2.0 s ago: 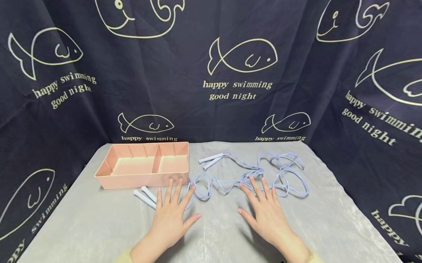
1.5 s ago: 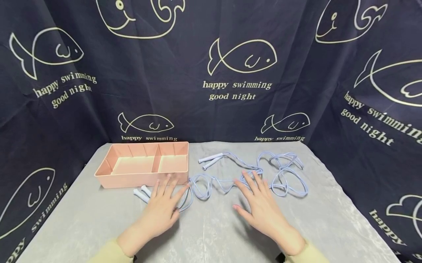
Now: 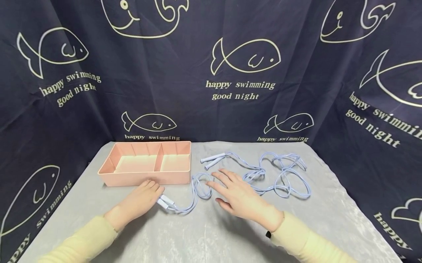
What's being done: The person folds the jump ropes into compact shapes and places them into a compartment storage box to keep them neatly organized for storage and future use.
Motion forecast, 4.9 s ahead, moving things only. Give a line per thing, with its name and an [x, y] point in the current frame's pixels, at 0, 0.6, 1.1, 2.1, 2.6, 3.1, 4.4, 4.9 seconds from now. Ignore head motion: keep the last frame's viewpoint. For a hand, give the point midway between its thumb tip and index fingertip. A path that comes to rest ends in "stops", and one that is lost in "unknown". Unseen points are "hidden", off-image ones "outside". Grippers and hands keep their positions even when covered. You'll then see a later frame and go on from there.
light blue jump rope: [194, 191] [194, 188] [205, 175] [214, 181] [219, 180] [216, 180] [223, 186] [210, 167]
left hand: [162, 193] [179, 176] [199, 169] [213, 174] [214, 175] [208, 168] [214, 179] [205, 167]
right hand: [215, 192] [217, 183] [218, 176] [229, 180] [228, 178] [226, 193] [236, 161] [231, 179]

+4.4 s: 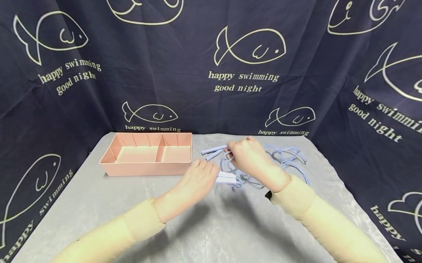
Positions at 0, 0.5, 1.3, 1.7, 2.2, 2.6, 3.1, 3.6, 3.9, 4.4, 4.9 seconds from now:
light blue jump rope: [230, 178] [219, 158] [226, 157] [225, 158] [226, 160] [226, 161] [231, 171] [234, 181] [238, 182] [232, 176] [222, 156]
left hand: [217, 172] [208, 159] [217, 155] [216, 156] [216, 158] [217, 156] [220, 164] [222, 174] [225, 175] [222, 171] [216, 155]
right hand: [239, 154] [234, 171] [226, 177] [226, 179] [227, 180] [225, 186] [228, 174] [236, 150] [239, 142] [240, 138] [239, 155]

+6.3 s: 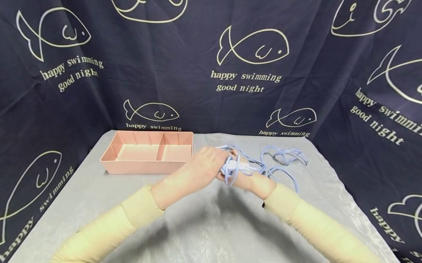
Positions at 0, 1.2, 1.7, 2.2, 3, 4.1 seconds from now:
light blue jump rope: [232, 167] [226, 166] [222, 152] [220, 140] [228, 156] [233, 188]
left hand: [227, 161] [220, 162] [214, 149] [212, 135] [221, 149] [229, 179]

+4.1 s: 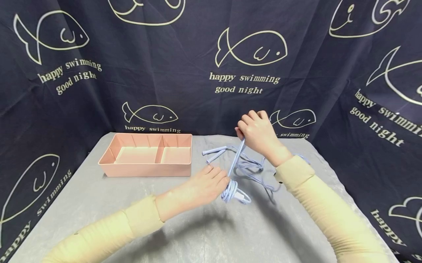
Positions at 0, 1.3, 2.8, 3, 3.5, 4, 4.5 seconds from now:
light blue jump rope: [232, 191] [212, 144] [232, 172] [236, 183] [234, 185] [214, 173] [210, 157]
left hand: [227, 181] [204, 138] [226, 163] [231, 172] [227, 176] [211, 168] [203, 154]
right hand: [245, 127] [234, 156] [231, 153] [235, 145] [241, 132] [243, 131] [237, 138]

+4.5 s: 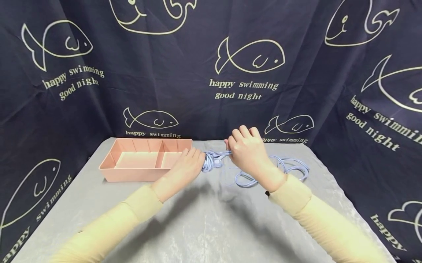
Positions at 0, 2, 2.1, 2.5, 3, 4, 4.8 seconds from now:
light blue jump rope: [211, 161] [231, 167] [234, 173] [240, 195] [226, 185] [209, 150] [220, 151]
left hand: [204, 158] [226, 164] [230, 171] [233, 186] [218, 179] [201, 147] [213, 145]
right hand: [237, 142] [220, 186] unknown

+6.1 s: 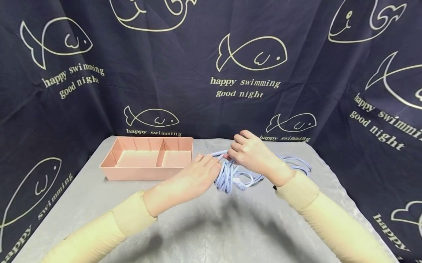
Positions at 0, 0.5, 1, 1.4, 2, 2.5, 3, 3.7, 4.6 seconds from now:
light blue jump rope: [227, 176] [221, 170] [215, 165] [215, 165] [215, 165] [218, 167] [218, 165] [219, 162] [222, 165]
left hand: [220, 170] [211, 166] [207, 163] [208, 165] [208, 165] [211, 166] [212, 164] [214, 162] [216, 164]
right hand: [235, 152] [240, 156] [238, 163] [238, 163] [240, 168] [242, 171] [243, 165] [244, 164] [247, 162]

